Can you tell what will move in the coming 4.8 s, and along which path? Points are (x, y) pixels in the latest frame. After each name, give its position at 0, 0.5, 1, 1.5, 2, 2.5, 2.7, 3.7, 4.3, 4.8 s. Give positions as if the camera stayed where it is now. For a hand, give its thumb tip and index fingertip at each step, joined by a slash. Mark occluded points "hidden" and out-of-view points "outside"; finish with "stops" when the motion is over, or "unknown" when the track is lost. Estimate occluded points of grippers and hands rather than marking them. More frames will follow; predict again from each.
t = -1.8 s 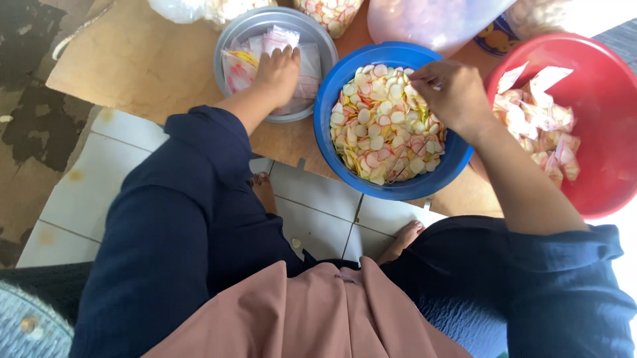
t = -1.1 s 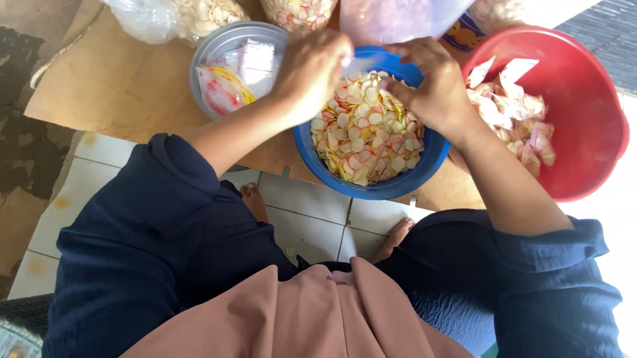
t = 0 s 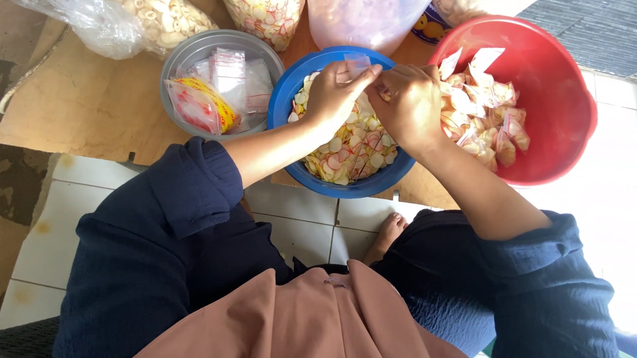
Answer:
small clear zip bag: (358, 70) (349, 90) (329, 116) (328, 109) (325, 106) (326, 108) stops
small metal tongs: (384, 93) (377, 92) (370, 91) (365, 90) (367, 89) (384, 79) (378, 77) (370, 96) (388, 83) (376, 89)
left hand: (379, 68)/(372, 65) (360, 96)/(358, 74) (334, 129)/(335, 102) (334, 119)/(329, 96) (333, 115)/(326, 90) (336, 119)/(328, 93) (338, 122)/(330, 99) stops
right hand: (373, 81)/(386, 98) (389, 80)/(379, 74) (358, 157)/(351, 151) (370, 84)/(378, 76) (374, 82)/(380, 76) (392, 68)/(399, 65) (387, 64)/(395, 63) (372, 90)/(378, 83) (393, 71)/(400, 68) (377, 81)/(387, 78)

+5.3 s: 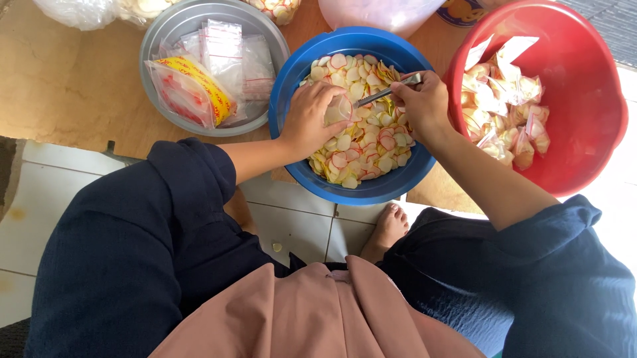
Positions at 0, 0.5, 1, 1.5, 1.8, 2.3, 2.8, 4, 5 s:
small metal tongs: (386, 92) (414, 75) (395, 80) (388, 98) (388, 102) (405, 76) (379, 93) (407, 86) (393, 83)
right hand: (394, 81)/(403, 79) (425, 61)/(433, 60) (403, 68)/(417, 66) (389, 95)/(394, 82) (380, 107)/(380, 98) (411, 70)/(424, 60) (384, 85)/(397, 81) (415, 77)/(425, 73) (399, 76)/(411, 62)

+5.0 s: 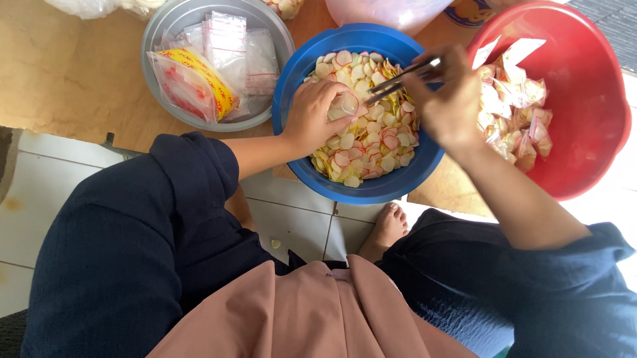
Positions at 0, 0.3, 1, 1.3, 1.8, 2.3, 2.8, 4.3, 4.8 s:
small metal tongs: (400, 82) (406, 102) (397, 110) (400, 107) (424, 81) (404, 83) (397, 113) (412, 98) (413, 107)
right hand: (407, 75)/(420, 61) (409, 98)/(416, 84) (400, 101)/(407, 92) (405, 99)/(411, 91) (437, 68)/(445, 64) (412, 70)/(425, 67) (400, 110)/(401, 99) (415, 90)/(426, 78) (416, 101)/(419, 91)

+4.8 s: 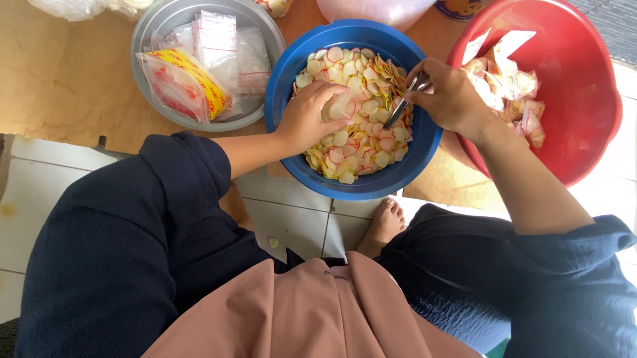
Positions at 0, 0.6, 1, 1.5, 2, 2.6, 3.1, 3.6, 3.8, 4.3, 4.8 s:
small metal tongs: (404, 102) (403, 90) (406, 86) (373, 88) (371, 84) (393, 97) (407, 78) (403, 74) (396, 89) (390, 92) (392, 84)
right hand: (407, 96)/(410, 86) (404, 85)/(414, 73) (411, 78)/(423, 66) (379, 80)/(393, 75) (375, 80)/(387, 66) (394, 90)/(403, 80) (414, 68)/(426, 61) (410, 65)/(428, 56) (399, 84)/(408, 74) (397, 83)/(409, 80) (400, 77)/(411, 73)

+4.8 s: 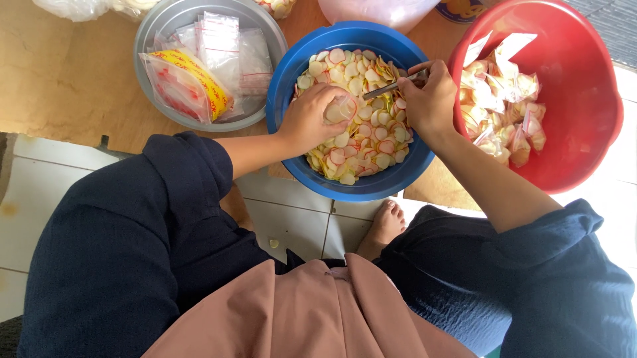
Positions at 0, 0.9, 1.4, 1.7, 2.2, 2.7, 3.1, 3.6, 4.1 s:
small metal tongs: (394, 86) (423, 62) (416, 63) (428, 57) (389, 85) (427, 67) (389, 89) (405, 79) (405, 74)
right hand: (402, 78)/(413, 74) (430, 59)/(442, 48) (418, 66)/(426, 60) (441, 53)/(456, 45) (394, 78)/(412, 70) (431, 65)/(445, 52) (393, 84)/(404, 74) (399, 78)/(407, 75) (404, 78)/(411, 74)

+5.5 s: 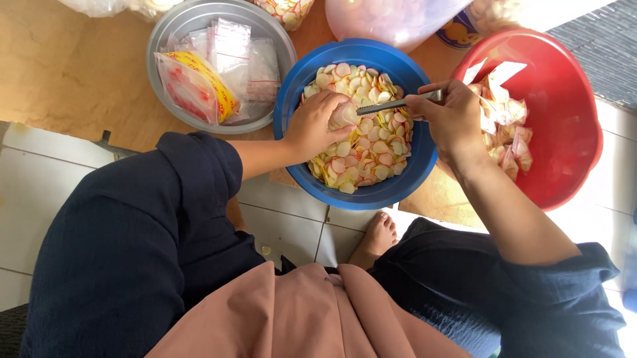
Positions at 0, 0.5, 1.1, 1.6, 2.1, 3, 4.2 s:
small clear zip bag: (343, 115) (344, 116) (345, 115) (343, 115) (344, 116) (344, 113) (384, 107)
small metal tongs: (397, 103) (421, 86) (427, 81) (389, 106) (419, 83) (424, 88) (397, 166)
left hand: (352, 128)/(347, 105) (354, 127)/(347, 106) (353, 127)/(348, 107) (350, 130)/(346, 105) (352, 127)/(347, 107) (354, 126)/(347, 105) (392, 89)/(396, 102)
right hand: (407, 97)/(421, 92) (423, 89)/(435, 81) (435, 80)/(450, 72) (396, 99)/(410, 95) (423, 84)/(435, 76) (437, 82)/(451, 77) (411, 102)/(413, 71)

